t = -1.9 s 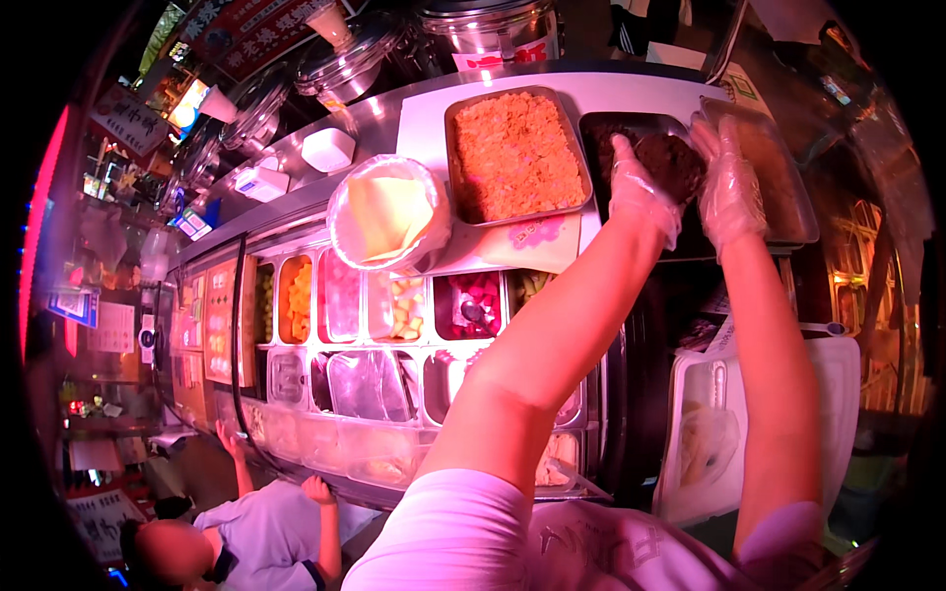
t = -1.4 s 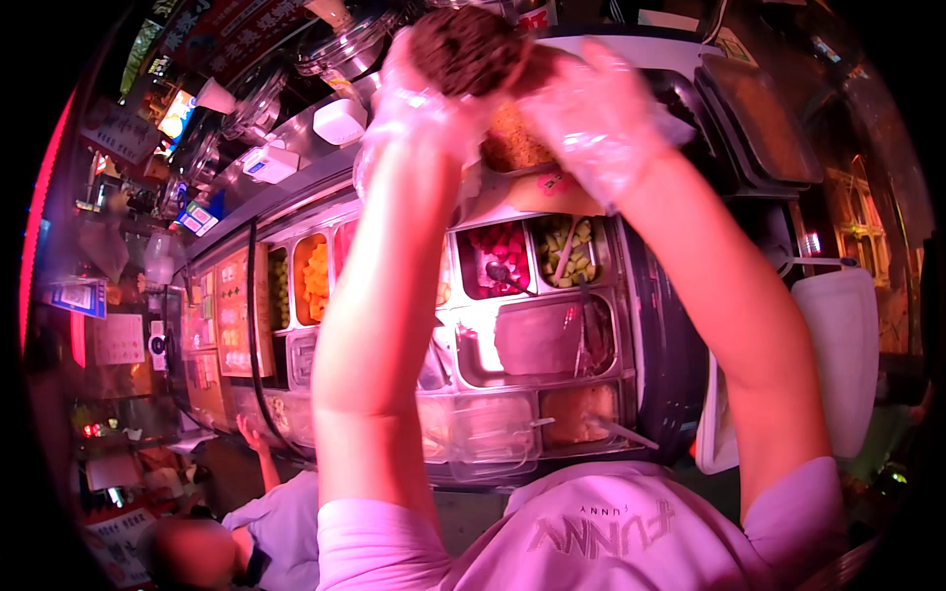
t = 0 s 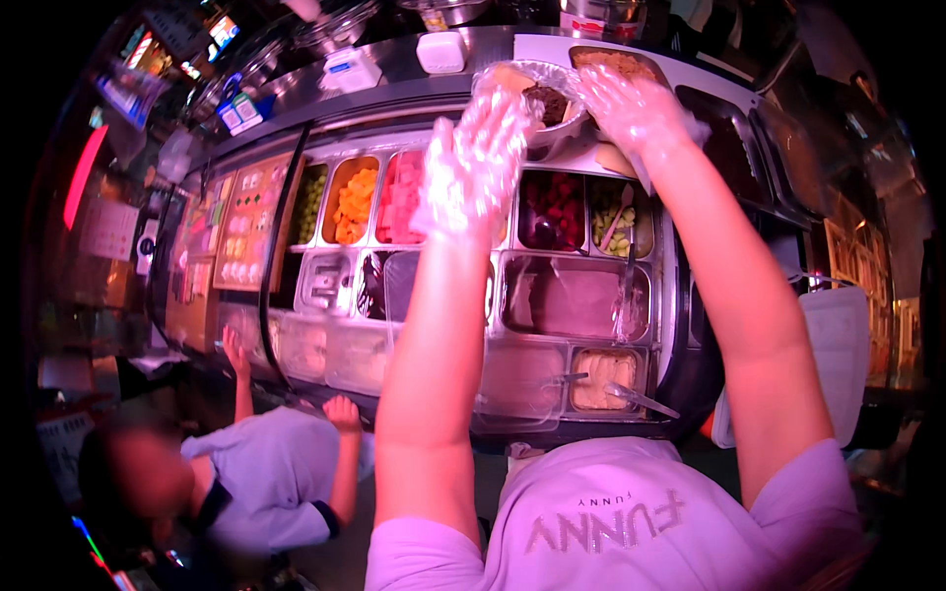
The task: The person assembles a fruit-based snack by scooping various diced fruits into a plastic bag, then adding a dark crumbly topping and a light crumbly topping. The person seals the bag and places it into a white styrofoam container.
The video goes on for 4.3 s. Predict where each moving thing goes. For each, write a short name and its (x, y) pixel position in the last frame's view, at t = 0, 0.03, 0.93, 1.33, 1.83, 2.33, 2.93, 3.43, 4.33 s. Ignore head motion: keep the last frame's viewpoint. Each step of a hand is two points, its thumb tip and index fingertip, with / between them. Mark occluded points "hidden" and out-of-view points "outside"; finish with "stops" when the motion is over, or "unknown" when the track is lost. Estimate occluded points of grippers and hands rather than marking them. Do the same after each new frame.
dark rice ball: (545, 103) (545, 103) (545, 103) (545, 103) (545, 103) (545, 103) (545, 103) (545, 103) (518, 73)
thin clear plastic bag: (538, 112) (538, 112) (538, 112) (538, 112) (538, 112) (538, 112) (530, 111) (531, 113) (515, 91)
left hand: (442, 126)/(486, 100) (449, 141)/(488, 112) outside outside (494, 552)/(509, 560) (440, 265)/(414, 229) (485, 61)/(468, 69) (503, 54)/(495, 66) (469, 10)/(469, 11)
right hand: (603, 107)/(590, 88) (610, 111)/(596, 88) (440, 555)/(434, 582) (465, 587)/outside (663, 227)/(675, 250) (722, 104)/(716, 95) (582, 96)/(593, 106) (542, 83)/(543, 70) outside/(511, 2)

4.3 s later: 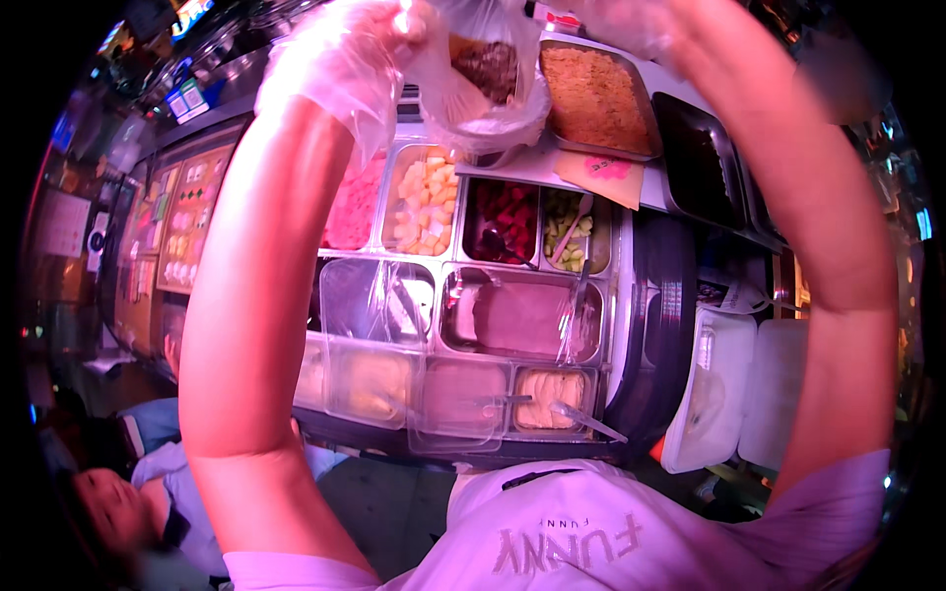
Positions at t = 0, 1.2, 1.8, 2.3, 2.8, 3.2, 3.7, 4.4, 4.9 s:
dark rice ball: (486, 68) hidden (333, 540) hidden hidden hidden hidden hidden hidden
tan paper wrapper: (464, 86) hidden (348, 529) hidden hidden hidden hidden hidden hidden
thin clear plastic bag: (480, 89) (372, 560) (335, 539) (343, 574) (343, 574) (343, 574) hidden hidden hidden
crumpled clear plastic piece: hidden hidden hidden hidden (389, 565) (445, 557) (535, 526) (589, 529) (600, 508)
left hand: outside (314, 586)/(317, 569) (275, 546)/(285, 540) outside/(347, 577) (417, 580)/(414, 568) (412, 557)/(413, 549) (482, 505)/(486, 508) (581, 531)/(620, 496) (542, 540)/(560, 525)
right hand: outside (299, 559)/(312, 557) (304, 523)/(308, 566) (386, 554)/(393, 524) (413, 564)/(405, 571) (498, 538)/(466, 544) (633, 518)/(590, 480) (617, 506)/(613, 497) (630, 481)/(631, 479)

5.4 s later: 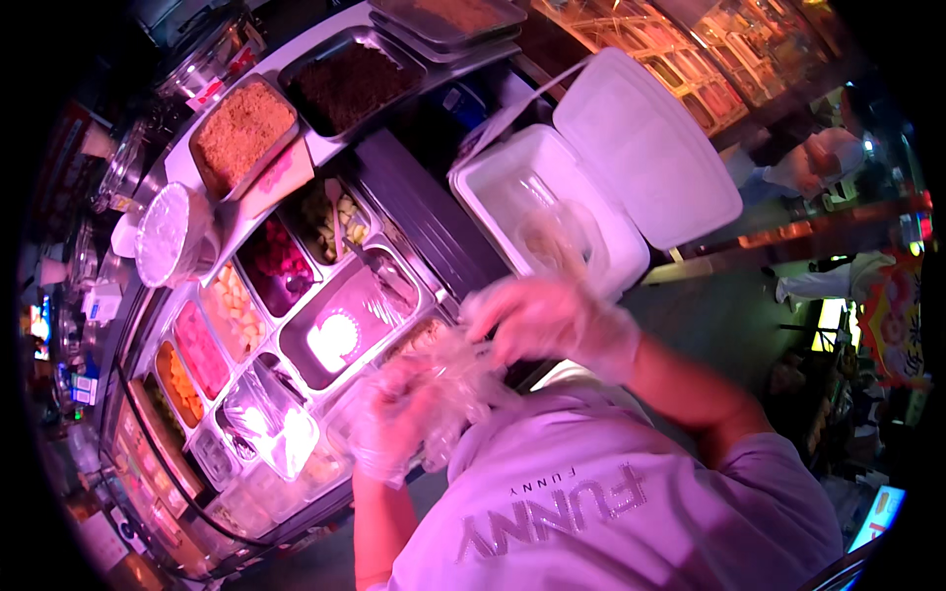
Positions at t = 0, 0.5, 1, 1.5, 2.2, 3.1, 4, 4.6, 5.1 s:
crumpled clear plastic piece: (458, 381) (430, 119) (449, 124) hidden hidden hidden hidden hidden hidden
white hinged cooler lid: (646, 148) (646, 148) (646, 148) (641, 151) (553, 218) (523, 231) stops
tan paper wrapper: (276, 179) (276, 179) (276, 179) (276, 179) (287, 166) (281, 162) (128, 246) (181, 224) (158, 232)
left hand: (431, 399)/(431, 367) (461, 144)/(460, 108) (496, 151)/(477, 154) (467, 142)/(461, 154) (300, 177)/(296, 174) (255, 170)/(248, 155) (122, 240)/(117, 247) (164, 240)/(141, 240) (156, 249)/(150, 253)
right hand: (503, 340)/(490, 331) (582, 228)/(581, 231) (550, 315)/(562, 311) (696, 152)/(699, 114) (535, 297)/(543, 225) (322, 138)/(284, 101) (191, 267)/(197, 254) (191, 235)/(184, 243) (176, 128)/(184, 119)

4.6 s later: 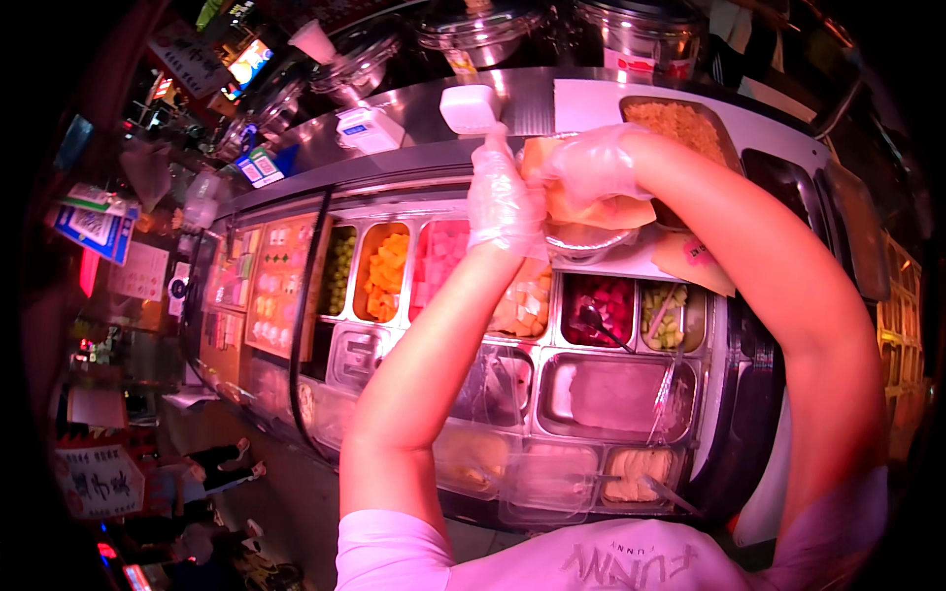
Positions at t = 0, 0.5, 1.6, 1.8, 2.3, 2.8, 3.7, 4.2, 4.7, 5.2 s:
stack of printed paper wrappers: (695, 262) (695, 262) (730, 295) (711, 300) (711, 300) hidden hidden hidden hidden hidden
clear plastic lid: (355, 359) (355, 359) (355, 359) (355, 359) (355, 359) (355, 359) (355, 359) (355, 359) (381, 354) (384, 418)
left hand: (537, 170)/(506, 139) (536, 177)/(511, 165) (693, 288)/(703, 259) (695, 448)/(705, 424) (535, 541)/(536, 543) (478, 536)/(473, 522) (379, 420)/(390, 412) (367, 299)/(348, 294) (373, 372)/(350, 370) (383, 428)/(377, 415)
right hand: (580, 206)/(552, 194) (695, 120)/(696, 116) (737, 331)/(731, 314) (731, 399)/(734, 399) (650, 511)/(651, 508) (538, 504)/(535, 488) (571, 317)/(570, 315) (591, 323)/(607, 310) (441, 399)/(442, 382) (394, 417)/(430, 380)

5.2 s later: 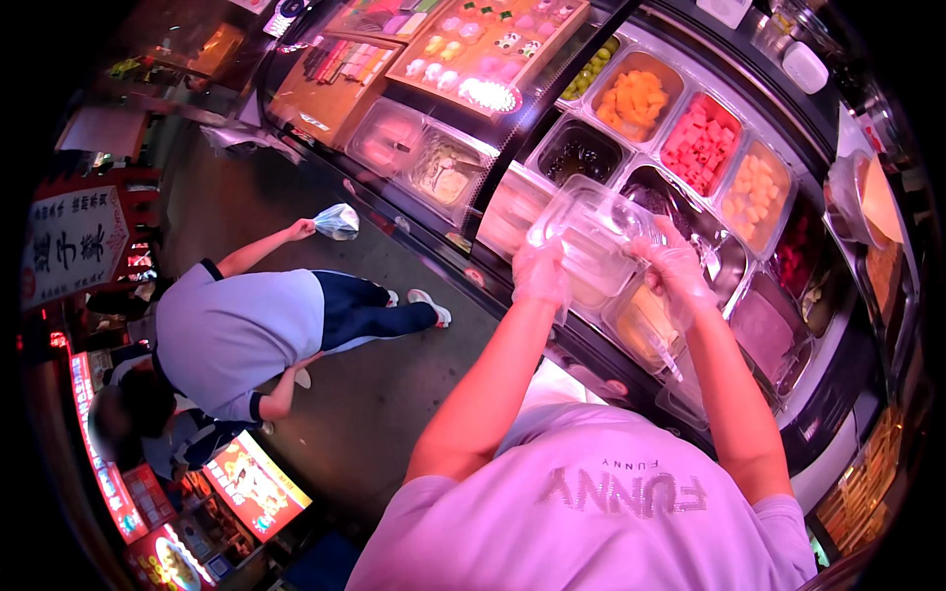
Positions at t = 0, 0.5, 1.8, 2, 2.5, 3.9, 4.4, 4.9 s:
clear plastic lid: (591, 236) (659, 212) (479, 140) (441, 155) (438, 160) (451, 161) stops
left hand: (558, 247)/(551, 230) (567, 218)/(556, 199) (570, 293)/(576, 257) (569, 290)/(573, 259) (565, 287)/(571, 260) (556, 286)/(566, 246) (589, 319)/(621, 290) (621, 338)/(638, 316)
right hand: (636, 242)/(656, 225) (683, 243)/(683, 232) (518, 142)/(518, 144) (481, 146)/(481, 149) (473, 150)/(479, 149) (509, 209)/(508, 206) (626, 370)/(640, 340) (655, 383)/(670, 360)

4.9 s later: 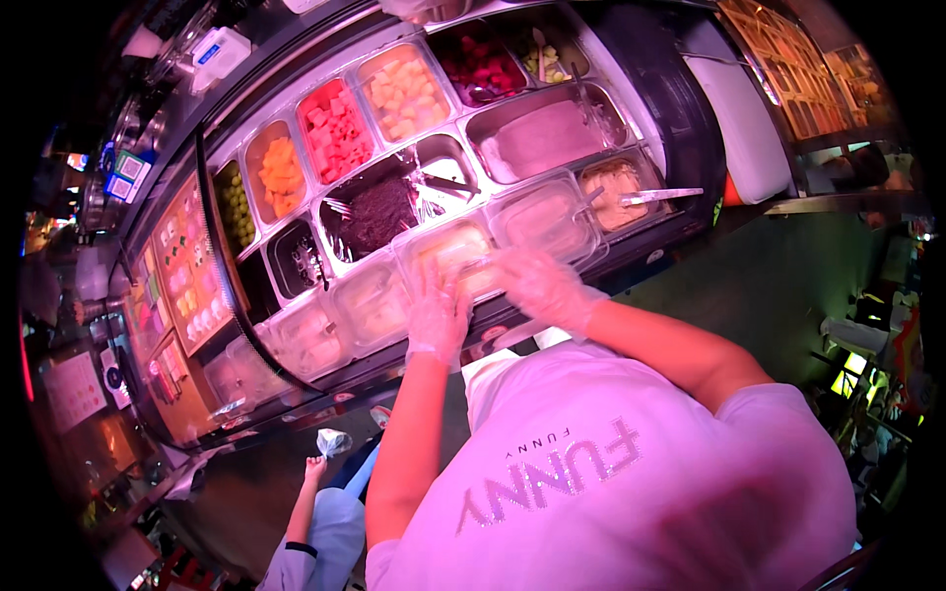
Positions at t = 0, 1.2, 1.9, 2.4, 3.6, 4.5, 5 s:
clear plastic lid: (545, 225) (560, 239) (623, 203) (618, 194) stops
left hand: (463, 300)/(452, 273) (536, 268)/(531, 276) (598, 225)/(595, 228) (591, 214)/(582, 219) (473, 286)/(457, 252) (384, 311)/(368, 272) (390, 305)/(387, 267)
right hand: (514, 295)/(494, 271) (615, 241)/(606, 237) (665, 173)/(660, 177) (662, 175)/(667, 179) (503, 265)/(483, 245) (402, 276)/(406, 271) (404, 287)/(407, 284)

